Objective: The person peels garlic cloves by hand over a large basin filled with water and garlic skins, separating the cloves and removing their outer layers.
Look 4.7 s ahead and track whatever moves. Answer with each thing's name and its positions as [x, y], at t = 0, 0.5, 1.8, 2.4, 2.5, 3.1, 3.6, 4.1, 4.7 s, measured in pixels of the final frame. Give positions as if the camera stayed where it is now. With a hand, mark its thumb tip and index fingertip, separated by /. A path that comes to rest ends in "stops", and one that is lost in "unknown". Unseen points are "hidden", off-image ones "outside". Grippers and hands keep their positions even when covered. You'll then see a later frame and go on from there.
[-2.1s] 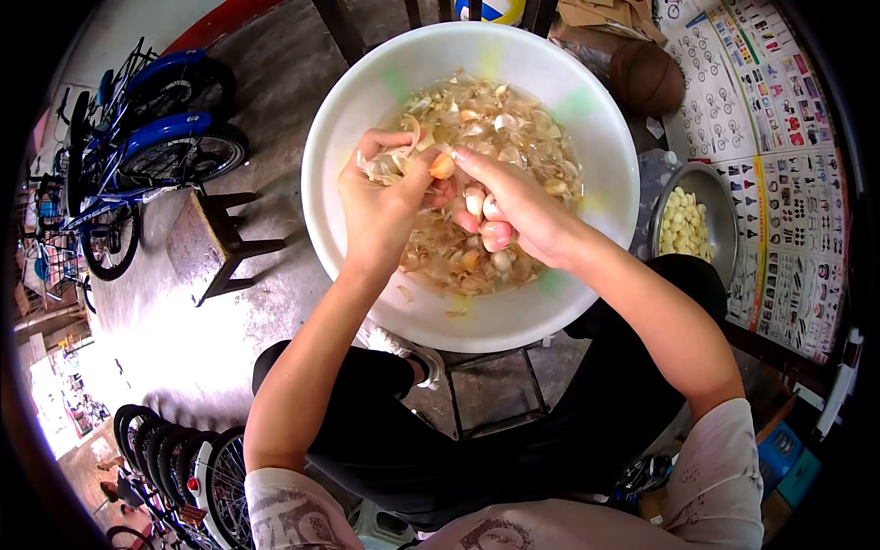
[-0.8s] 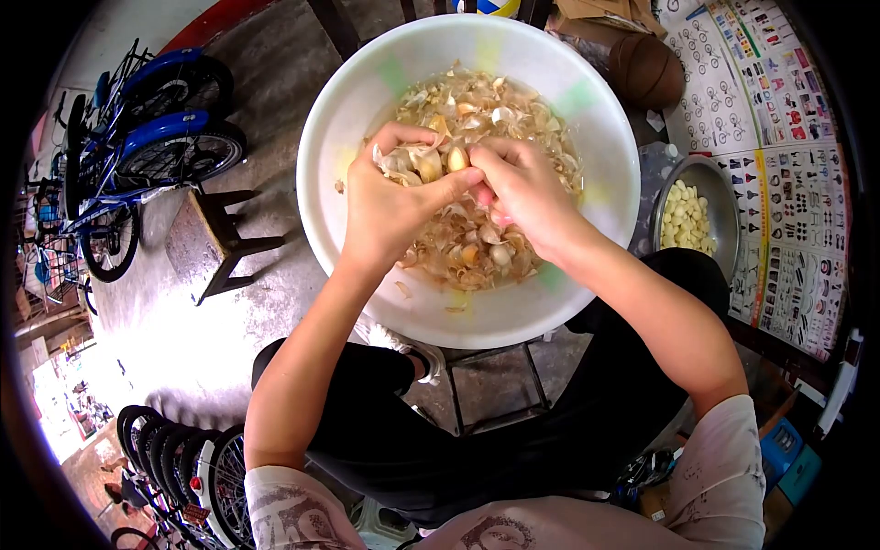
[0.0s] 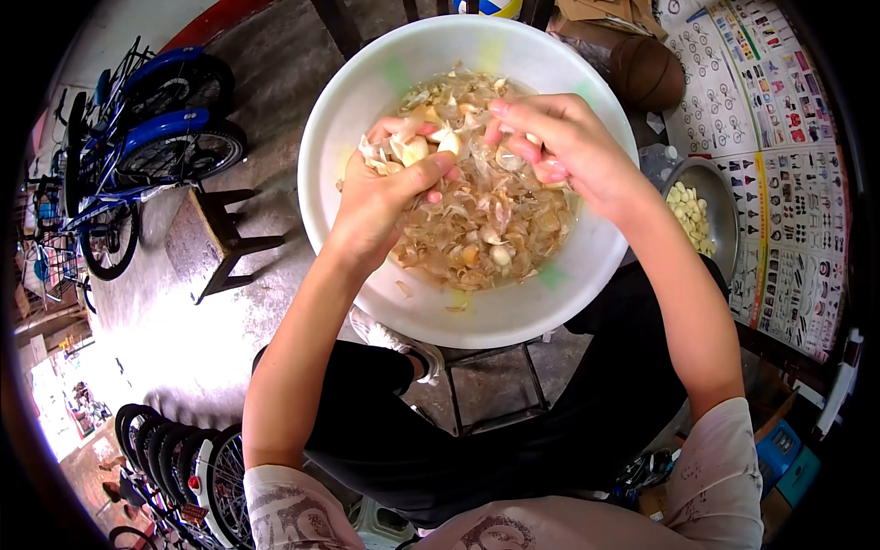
handful of garlic cloves with loose skins: [406, 150] [407, 151] [433, 174] [435, 180] [433, 180] [443, 187] [441, 178] [437, 186] [439, 186]
handful of pale garlic cloves: [532, 139] [520, 151] [528, 158] [485, 188] [482, 186] [503, 158] [548, 137] [497, 181] [474, 185]
left hand: [445, 159]/[432, 131] [447, 157]/[434, 132] [484, 190]/[463, 167] [478, 200]/[459, 167] [474, 199]/[457, 166] [485, 197]/[463, 158] [481, 189]/[460, 163] [477, 194]/[462, 159] [467, 197]/[454, 158]
right hand: [497, 110]/[498, 146] [476, 155]/[478, 132] [477, 166]/[469, 149] [443, 206]/[444, 166] [438, 206]/[445, 182] [453, 168]/[457, 158] [515, 143]/[507, 124] [453, 187]/[453, 167] [442, 201]/[438, 188]

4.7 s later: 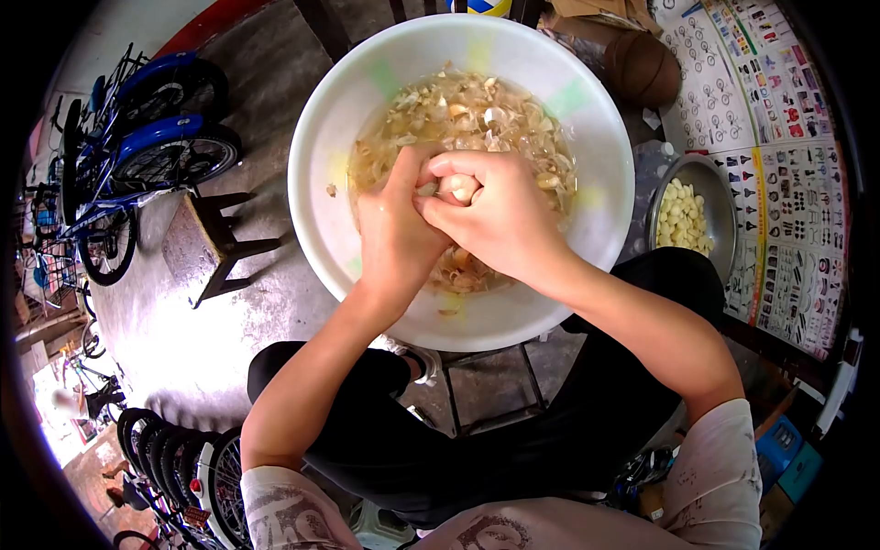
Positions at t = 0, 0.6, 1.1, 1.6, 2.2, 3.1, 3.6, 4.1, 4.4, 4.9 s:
handful of garlic cloves with loose skins: [426, 190] [424, 184] [434, 193] [420, 204] [413, 210] [427, 214] [430, 213] [421, 212] [416, 208] [407, 198]
handful of pale garlic cloves: [461, 188] [488, 164] [521, 140] [519, 140] [527, 163] [534, 164] [510, 177] [509, 199] [513, 186] [505, 186]
yellowish garlic clove: hidden hidden [467, 172] [458, 162] [445, 161] [465, 186] [473, 199] [469, 207] [466, 205] [455, 190]
left hand: [455, 200]/[441, 161] [461, 188]/[444, 150] [477, 218]/[449, 170] [426, 155]/[440, 135] [431, 157]/[444, 150] [451, 179]/[465, 169] [470, 198]/[472, 195] [470, 210]/[469, 203] [466, 210]/[465, 202] [461, 211]/[447, 195]
right hand: [429, 205]/[424, 192] [443, 177]/[443, 179] [468, 164]/[465, 151] [469, 153]/[467, 137] [472, 161]/[466, 134] [484, 173]/[495, 158] [485, 183]/[489, 169] [481, 187]/[483, 178] [477, 197]/[486, 183] [470, 195]/[479, 180]

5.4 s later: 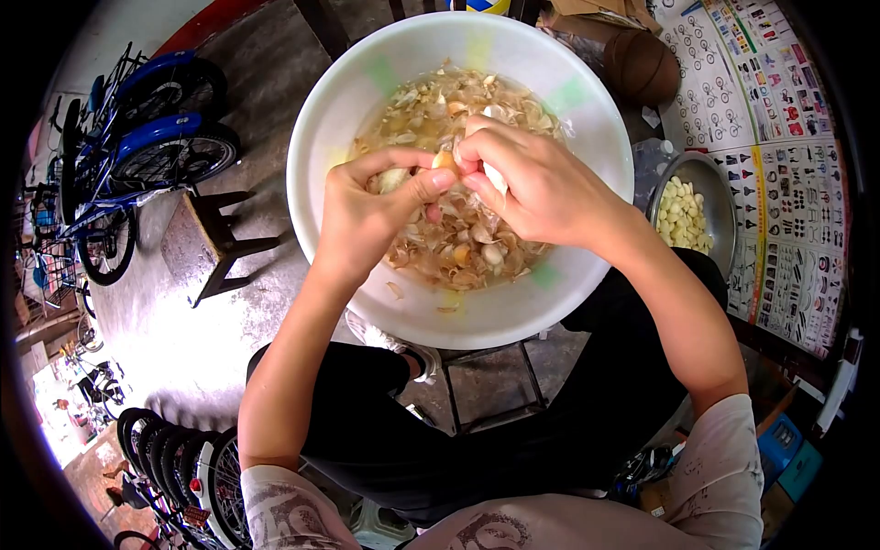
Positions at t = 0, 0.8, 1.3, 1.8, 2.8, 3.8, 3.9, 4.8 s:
handful of garlic cloves with loose skins: [395, 181] [409, 194] [409, 202] [404, 206] [401, 189] [387, 186] [387, 184] [403, 183]
handful of pale garlic cloves: [495, 177] [519, 177] [509, 188] [499, 203] [527, 174] [531, 140] [535, 141] [517, 180]
yellowish garlic clove: [444, 164] [460, 192] [462, 204] [458, 209] [455, 175] [442, 163] [443, 162] [460, 164]
left hand: [453, 180]/[444, 172] [455, 194]/[455, 181] [454, 199]/[456, 196] [456, 208]/[455, 209] [460, 189]/[453, 164] [444, 180]/[441, 148] [443, 178]/[440, 146] [456, 178]/[453, 152]
right hand: [466, 179]/[480, 170] [483, 171]/[474, 163] [482, 181]/[483, 175] [482, 197]/[467, 185] [476, 180]/[480, 165] [500, 161]/[500, 158] [509, 155]/[506, 156] [472, 188]/[482, 181]

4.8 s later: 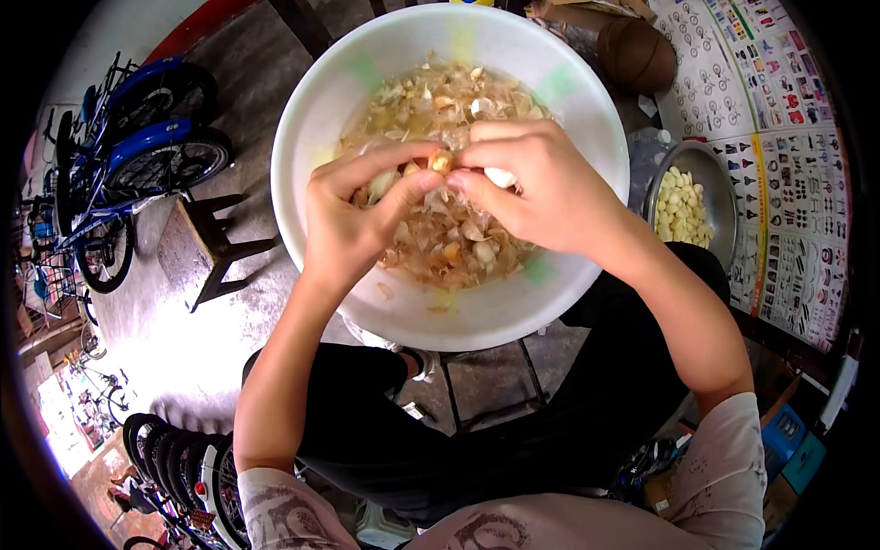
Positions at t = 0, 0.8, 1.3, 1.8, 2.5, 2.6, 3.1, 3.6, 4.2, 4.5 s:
handful of garlic cloves with loose skins: [381, 184] [385, 189] [390, 193] [354, 165] [386, 186] [384, 187] hidden hidden [399, 181] [399, 203]
handful of pale garlic cloves: [500, 176] [499, 174] [498, 173] [536, 122] [487, 189] [499, 187] [499, 197] [486, 208] [497, 159] [508, 147]
yellowish garlic clove: [440, 162] [434, 168] [440, 172] [403, 137] [430, 168] [431, 172] [448, 196] [449, 191] [451, 185] [458, 181]
left hand: [435, 177]/[432, 150] [437, 184]/[427, 160] [441, 191]/[432, 165] [394, 148]/[395, 124] [442, 187]/[428, 155] [436, 192]/[424, 163] [441, 204]/[433, 190] [438, 214]/[430, 199] [426, 198]/[427, 178] [417, 196]/[432, 180]
right hand: [452, 186]/[465, 179] [468, 175]/[461, 161] [468, 168]/[467, 163] [480, 124]/[483, 118] [454, 190]/[471, 177] [459, 203]/[475, 186] [466, 201]/[474, 196] [472, 206]/[477, 200] [467, 181]/[470, 174] [472, 173]/[474, 173]

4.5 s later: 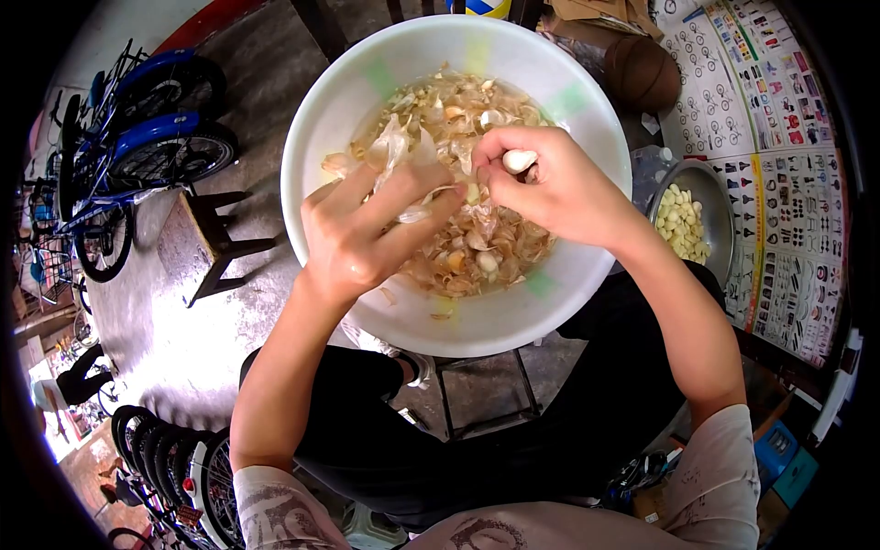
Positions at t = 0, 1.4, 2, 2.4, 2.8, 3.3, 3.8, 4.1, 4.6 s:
handful of garlic cloves with loose skins: [413, 209] [417, 206] [387, 190] [399, 204] [409, 211] [414, 213] [415, 218] [409, 218] [394, 189]
handful of pale garlic cloves: [520, 161] hidden hidden [484, 177] [512, 158] [481, 187] [490, 168] [527, 138] [501, 167]
yellowish garlic clove: [470, 191] [449, 163] [439, 169] [433, 173] [443, 164] [434, 163] [436, 165] stops
left hand: [429, 203]/[446, 188] [433, 167]/[441, 173] [424, 183]/[426, 184] [441, 183]/[444, 181] [422, 166]/[448, 168] [419, 169]/[443, 168] [429, 173]/[437, 166] [413, 164]/[445, 169] [432, 179]/[436, 166]
right hand: [484, 184]/[486, 184] [456, 164]/[448, 169] [488, 189]/[485, 183] [453, 193]/[463, 172] [462, 164]/[461, 155] [456, 173]/[463, 166] [457, 163]/[457, 150] [474, 155]/[469, 171] [448, 192]/[451, 171]

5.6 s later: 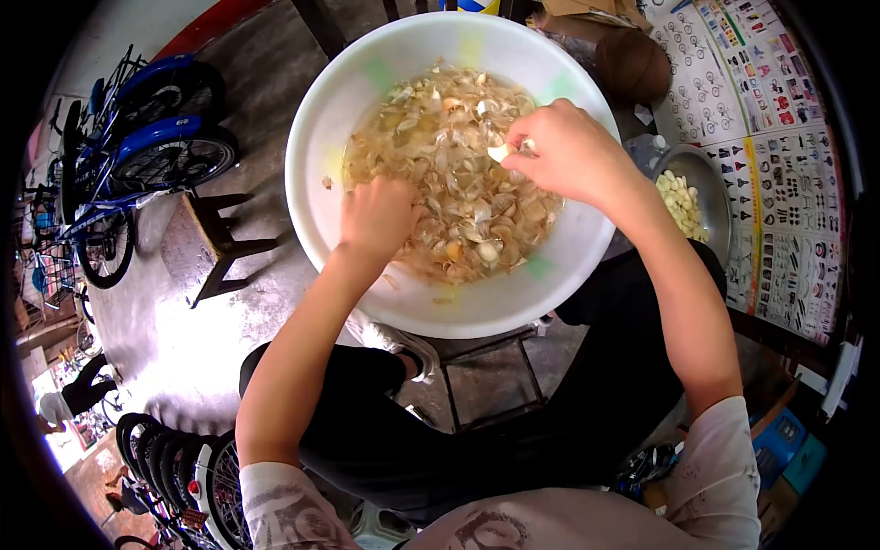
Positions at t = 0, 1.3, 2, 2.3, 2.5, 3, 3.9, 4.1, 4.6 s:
handful of garlic cloves with loose skins: hidden [404, 186] [394, 175] [402, 177] [401, 176] [410, 196] [408, 194] [409, 197] [418, 203]
handful of pale garlic cloves: [528, 146] [649, 180] [550, 176] [503, 177] hidden hidden hidden hidden [520, 187]
plump garlic clove: hidden hidden [448, 158] [448, 161] [443, 158] [444, 174] [445, 172] [446, 168] [457, 174]
left hand: [414, 210]/[406, 212] [430, 189]/[416, 190] [443, 166]/[443, 149] [445, 173]/[447, 155] [445, 171]/[447, 154] [450, 190]/[445, 166] [453, 189]/[454, 175] [452, 188]/[450, 160] [458, 193]/[458, 162]
right hand: [515, 158]/[523, 148] [660, 178]/[624, 141] [455, 182]/[443, 142] [461, 176]/[452, 140] [470, 167]/[457, 139] [479, 181]/[469, 159] [466, 172]/[455, 159] [471, 168]/[456, 155] [481, 174]/[462, 160]

